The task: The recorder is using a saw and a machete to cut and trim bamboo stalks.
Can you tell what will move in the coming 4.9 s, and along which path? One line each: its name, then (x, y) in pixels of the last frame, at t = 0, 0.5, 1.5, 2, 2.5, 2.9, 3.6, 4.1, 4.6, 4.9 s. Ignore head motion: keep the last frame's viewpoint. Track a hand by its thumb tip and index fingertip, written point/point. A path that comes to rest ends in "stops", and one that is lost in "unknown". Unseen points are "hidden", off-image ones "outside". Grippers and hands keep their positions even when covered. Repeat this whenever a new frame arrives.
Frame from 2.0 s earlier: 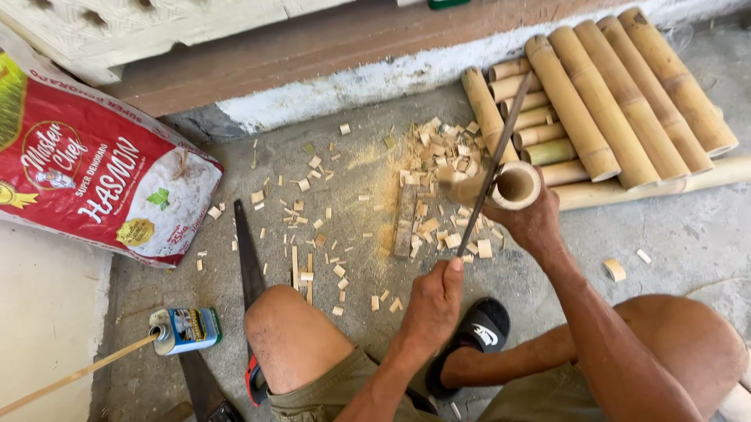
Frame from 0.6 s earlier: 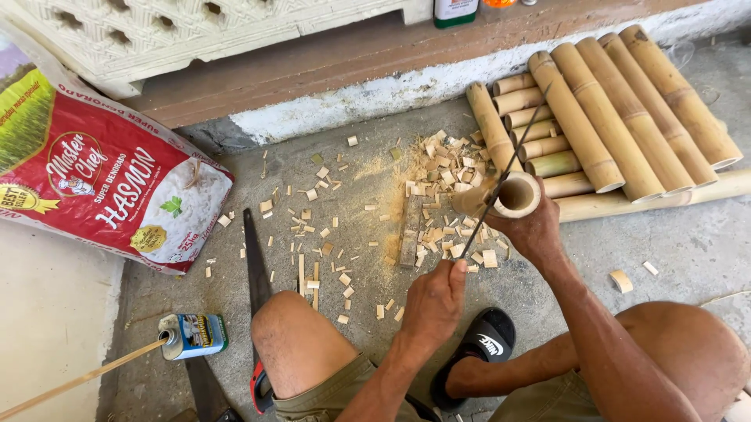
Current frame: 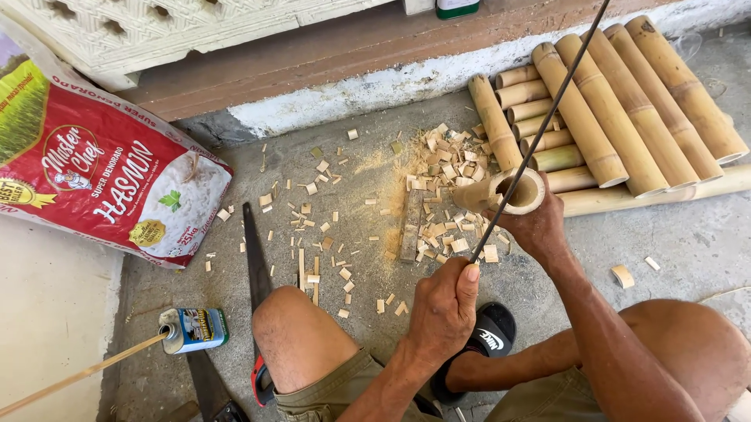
long steel machete: (526, 164) (512, 176) (506, 181) (504, 181) (492, 198) (489, 193) (501, 173) (454, 188) (503, 207) (466, 179)
left hand: (473, 267)/(473, 277) (469, 267)/(470, 285) (473, 262)/(469, 280) (472, 259)/(464, 278) (470, 254)/(464, 272) (467, 252)/(458, 268) (500, 260)/(497, 277) (460, 263)/(477, 281) (476, 269)/(484, 294) (467, 267)/(479, 289)
right hand: (483, 213)/(513, 180) (481, 213)/(512, 178) (479, 213)/(508, 177) (508, 211)/(527, 176) (455, 107)/(452, 65) (470, 59)/(469, 27) (496, 199)/(505, 176) (504, 202)/(518, 181) (517, 184)/(522, 172) (510, 194)/(519, 187)

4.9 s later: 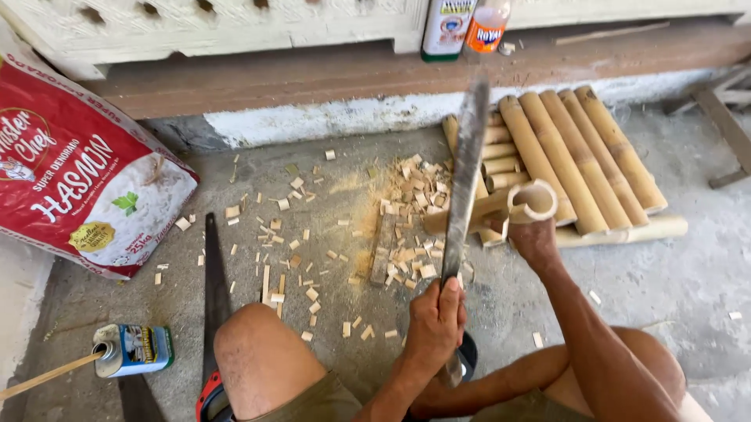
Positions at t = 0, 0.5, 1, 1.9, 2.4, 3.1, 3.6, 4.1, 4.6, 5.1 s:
long steel machete: (461, 205) (467, 218) (468, 218) (469, 215) (480, 241) (477, 251) (479, 239) (488, 221) (490, 210) (488, 211)
left hand: (458, 287)/(466, 310) (456, 296)/(463, 322) (470, 288)/(463, 298) (453, 284)/(458, 306) (457, 312)/(460, 338) (458, 315)/(454, 339) (461, 303)/(455, 327) (456, 279)/(451, 305) (460, 269)/(459, 295) (458, 268)/(457, 297)
right hand: (490, 225)/(498, 219) (487, 221)/(507, 205) (480, 225)/(499, 214) (483, 229)/(502, 210) (484, 224)/(502, 201) (487, 228)/(503, 204) (482, 232)/(496, 209) (470, 237)/(493, 210) (466, 240)/(492, 207) (465, 241)/(494, 204)

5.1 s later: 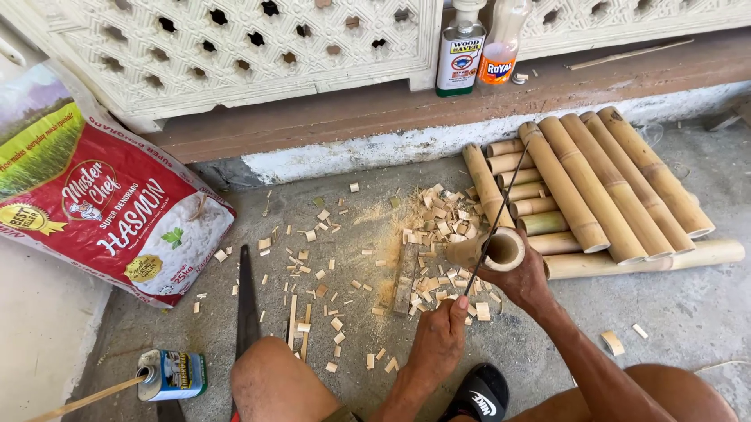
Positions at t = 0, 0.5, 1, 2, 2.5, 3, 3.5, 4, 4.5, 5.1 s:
long steel machete: (489, 240) (491, 234) (489, 236) (478, 251) (473, 264) (476, 269) (432, 251) (450, 191) (477, 261) (483, 268)
hollow bamboo tube with notched end: (487, 252) (483, 252) (477, 256) (476, 257) (480, 250) (484, 253) (489, 249) (469, 270) (492, 248) (489, 250)
left hand: (461, 298)/(463, 327) (462, 300)/(465, 326) (463, 304)/(462, 327) (457, 295)/(476, 328) (452, 322)/(469, 356) (450, 328)/(466, 362) (421, 325)/(447, 347) (446, 264)/(446, 271) (456, 338)/(467, 362) (461, 328)/(472, 360)
right hand: (470, 270)/(497, 233) (469, 272)/(493, 235) (539, 180)/(539, 151) (485, 278)/(498, 238) (477, 265)/(494, 236) (478, 266)/(491, 243) (483, 267)/(497, 244) (465, 293)/(471, 247) (489, 263)/(504, 246) (482, 263)/(496, 241)

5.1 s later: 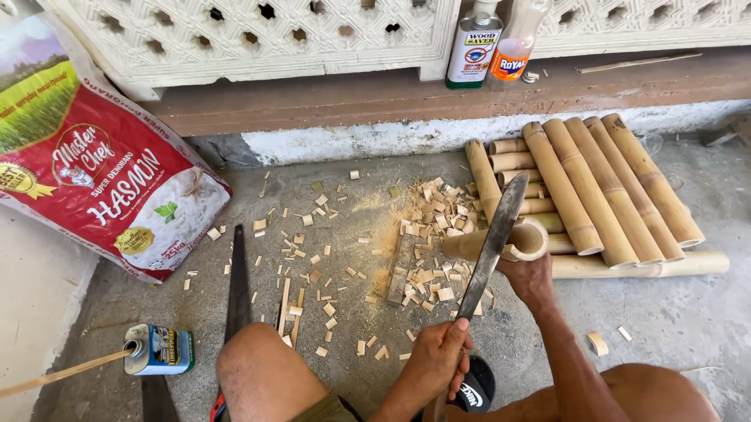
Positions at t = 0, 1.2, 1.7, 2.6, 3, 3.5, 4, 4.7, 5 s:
long steel machete: (487, 260) (430, 252) (427, 255) (501, 233) (495, 237) (528, 203) (495, 231) (490, 233) (527, 210)
left hand: (461, 319)/(470, 351) (428, 310)/(444, 334) (417, 324)/(433, 345) (472, 301)/(467, 324) (467, 307)/(461, 329) (482, 303)/(476, 320) (463, 299)/(466, 330) (463, 302)/(455, 321) (482, 309)/(474, 317)
right hand: (484, 255)/(500, 235) (481, 256)/(498, 237) (503, 251)/(535, 226) (472, 243)/(520, 223) (477, 254)/(511, 226) (476, 253)/(511, 224) (477, 255)/(511, 227) stops

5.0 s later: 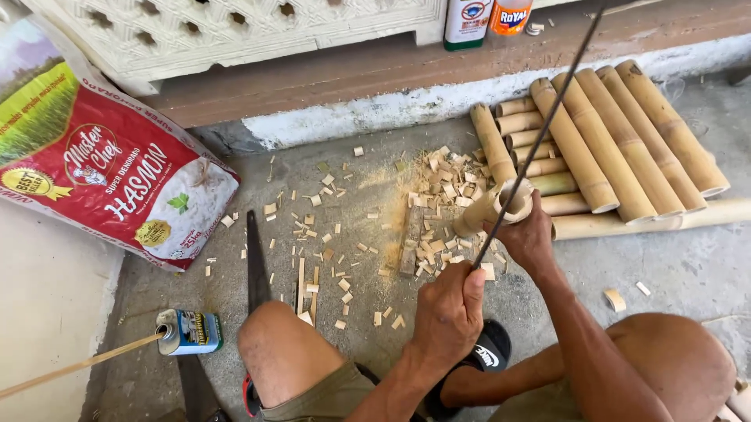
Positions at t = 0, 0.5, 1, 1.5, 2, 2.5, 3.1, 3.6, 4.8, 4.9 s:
long steel machete: (523, 170) (502, 194) (494, 198) (522, 170) (506, 196) (505, 202) (527, 167) (494, 204) (506, 206) (503, 207)
left hand: (481, 272)/(476, 281) (473, 272)/(467, 289) (465, 266)/(468, 291) (480, 273)/(473, 287) (473, 274)/(469, 291) (480, 270)/(468, 291) (481, 272)/(477, 288) (466, 273)/(468, 298) (479, 273)/(473, 295) (478, 272)/(468, 292)
right hand: (481, 226)/(517, 197) (481, 227)/(516, 198) (482, 227)/(516, 195) (481, 228)/(514, 197) (483, 229)/(516, 197) (481, 229)/(517, 197) (482, 230)/(518, 199) (482, 229)/(518, 199) (484, 232)/(518, 201) (500, 231)/(525, 202)

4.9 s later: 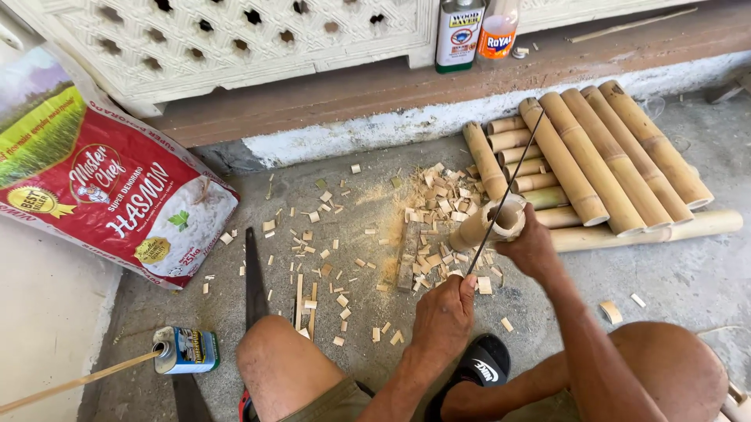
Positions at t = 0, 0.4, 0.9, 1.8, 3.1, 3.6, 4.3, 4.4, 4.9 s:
long steel machete: (496, 213) (484, 210) (478, 217) (502, 243) (475, 245) (481, 236) (501, 219) stops
hollow bamboo tube with notched end: (489, 225) (480, 222) (474, 224) (506, 223) (504, 220) (506, 222) (494, 229) stops
left hand: (474, 277)/(465, 297) (463, 281)/(456, 300) (463, 282)/(450, 301) (478, 309)/(488, 334) (464, 316)/(473, 341) (470, 306)/(479, 333) (469, 286)/(467, 309) (469, 285)/(469, 305) (469, 279)/(467, 302)
right hand: (494, 238)/(518, 209) (532, 56)/(527, 30) (537, 153)/(543, 125) (504, 232)/(532, 200) (499, 233)/(532, 200) (498, 238)/(532, 206) (481, 245)/(514, 213) stops

